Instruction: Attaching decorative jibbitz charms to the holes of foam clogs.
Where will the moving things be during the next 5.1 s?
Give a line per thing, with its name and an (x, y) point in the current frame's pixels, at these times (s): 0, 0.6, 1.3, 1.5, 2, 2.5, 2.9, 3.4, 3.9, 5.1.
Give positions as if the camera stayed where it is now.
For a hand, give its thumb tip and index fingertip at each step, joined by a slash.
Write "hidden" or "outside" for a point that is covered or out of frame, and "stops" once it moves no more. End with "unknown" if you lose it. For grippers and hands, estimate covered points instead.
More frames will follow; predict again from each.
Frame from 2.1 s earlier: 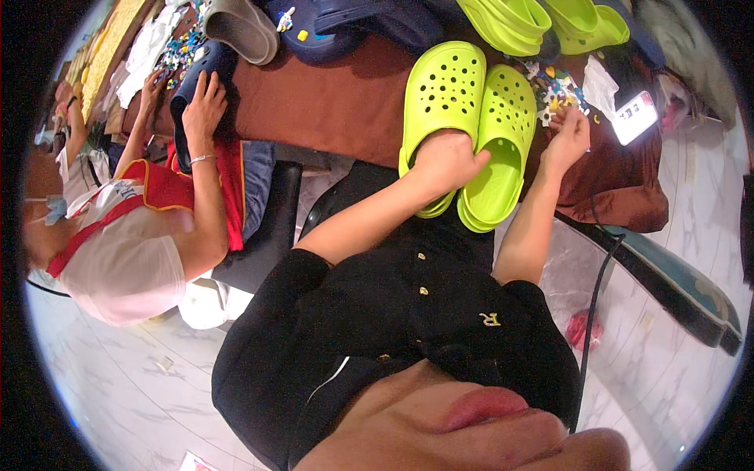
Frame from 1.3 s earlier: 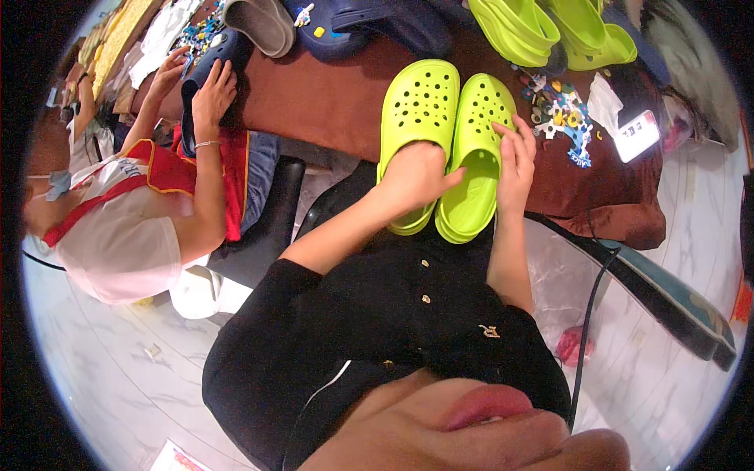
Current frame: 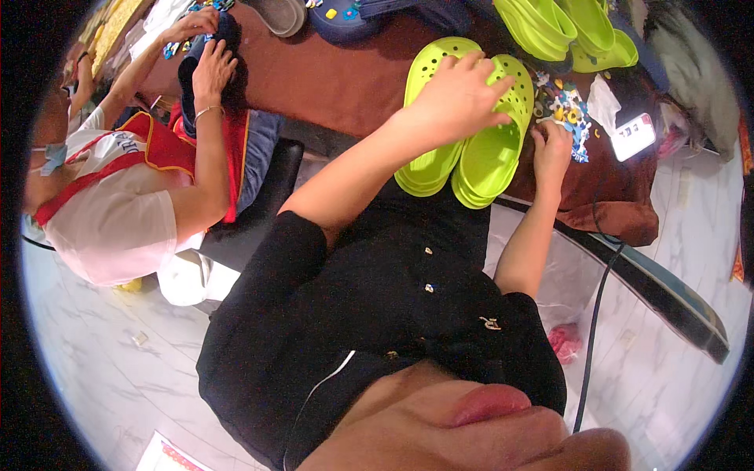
left hand: (503, 117)/(510, 79) (495, 114)/(503, 98) stops
right hand: (535, 133)/(541, 125) (526, 72)/(530, 69) (521, 81)/(528, 78) (521, 77)/(527, 70) (525, 78)/(531, 75) (523, 79)/(532, 77) (517, 78)/(531, 73) (521, 78)/(532, 82) (567, 132)/(572, 128) (533, 101)/(533, 102)

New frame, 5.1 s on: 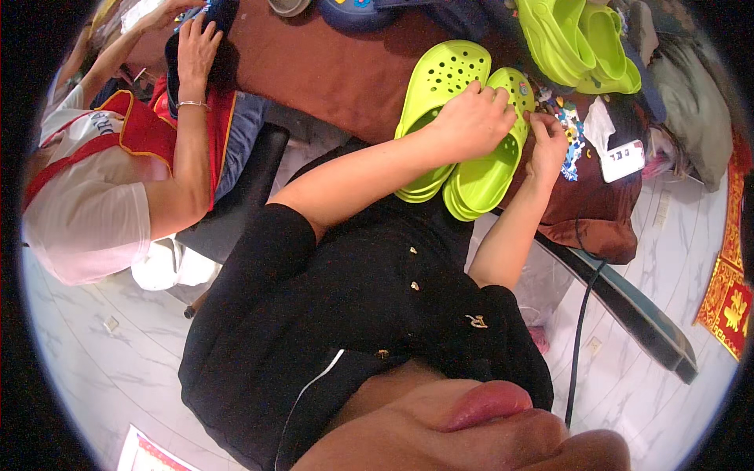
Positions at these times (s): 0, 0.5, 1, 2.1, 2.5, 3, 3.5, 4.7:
right hand: (533, 115)/(532, 115) (529, 116)/(533, 114) (530, 117)/(530, 114) (527, 140)/(518, 115) (526, 142)/(512, 119) (534, 142)/(530, 121) (569, 160)/(578, 151) (540, 119)/(548, 106)

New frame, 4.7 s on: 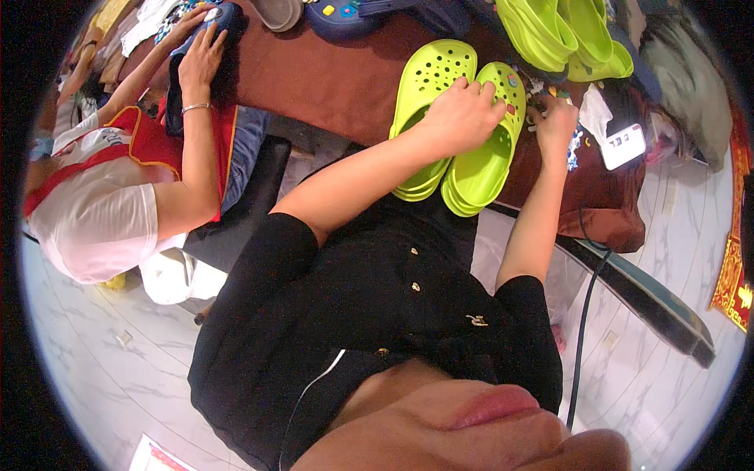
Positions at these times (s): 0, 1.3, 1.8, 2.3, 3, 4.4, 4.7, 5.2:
right hand: (536, 112)/(543, 98) (504, 83)/(513, 86) (500, 83)/(506, 79) (495, 82)/(506, 76) (489, 87)/(499, 62) (558, 149)/(561, 147) (540, 128)/(546, 122) (537, 119)/(543, 114)

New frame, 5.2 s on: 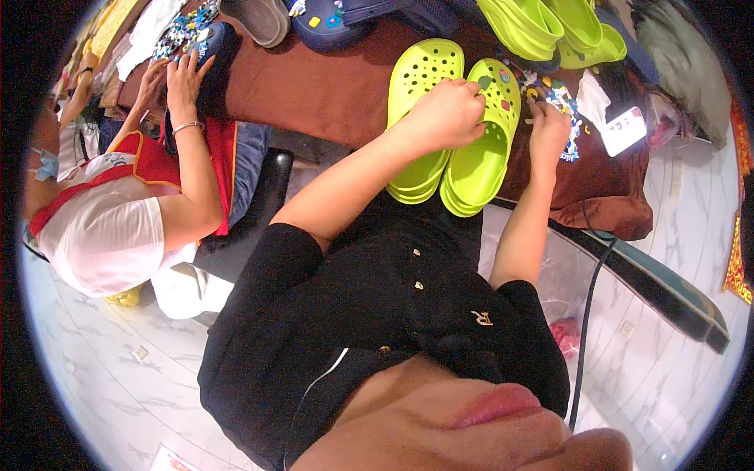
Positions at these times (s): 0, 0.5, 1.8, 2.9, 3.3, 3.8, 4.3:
right hand: (533, 111)/(539, 105) (501, 98)/(503, 95) (492, 92)/(499, 89) (500, 104)/(503, 102) (512, 118)/(502, 106) (502, 128)/(489, 109) (507, 122)/(493, 108)

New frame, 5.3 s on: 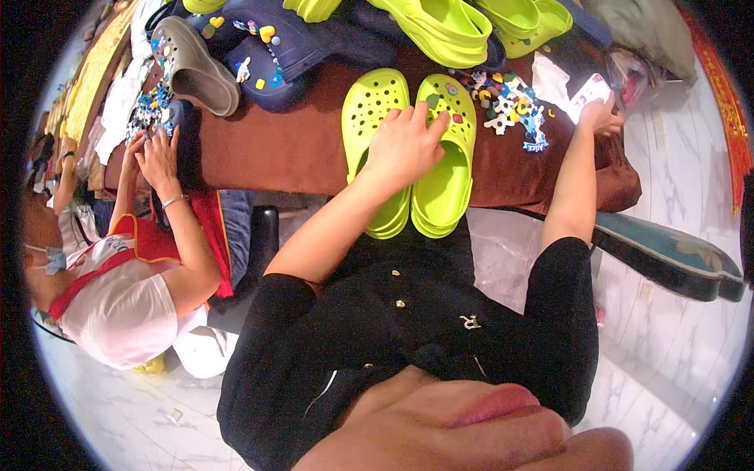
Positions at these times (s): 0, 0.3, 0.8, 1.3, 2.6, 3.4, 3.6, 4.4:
right hand: (602, 97)/(613, 92) (593, 100)/(600, 92) (583, 126)/(589, 115) (577, 132)/(582, 119) (572, 128)/(575, 118) stops

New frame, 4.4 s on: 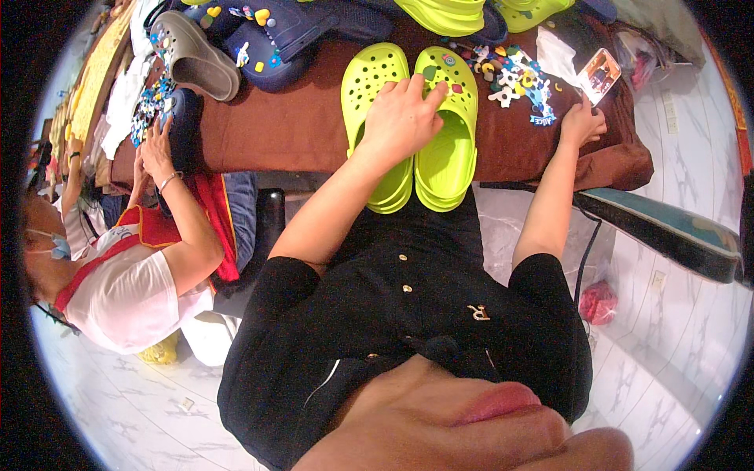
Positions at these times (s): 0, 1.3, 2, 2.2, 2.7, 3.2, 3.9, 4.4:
left hand: (432, 118)/(446, 88) (433, 117)/(445, 90) (436, 116)/(436, 88) (437, 115)/(428, 101) stops
right hand: (579, 105)/(582, 94) (539, 108)/(542, 103) (464, 93)/(464, 88) (454, 97)/(457, 91) (450, 98)/(451, 91) (440, 99)/(441, 92) (448, 118)/(435, 95) (450, 109)/(438, 95)

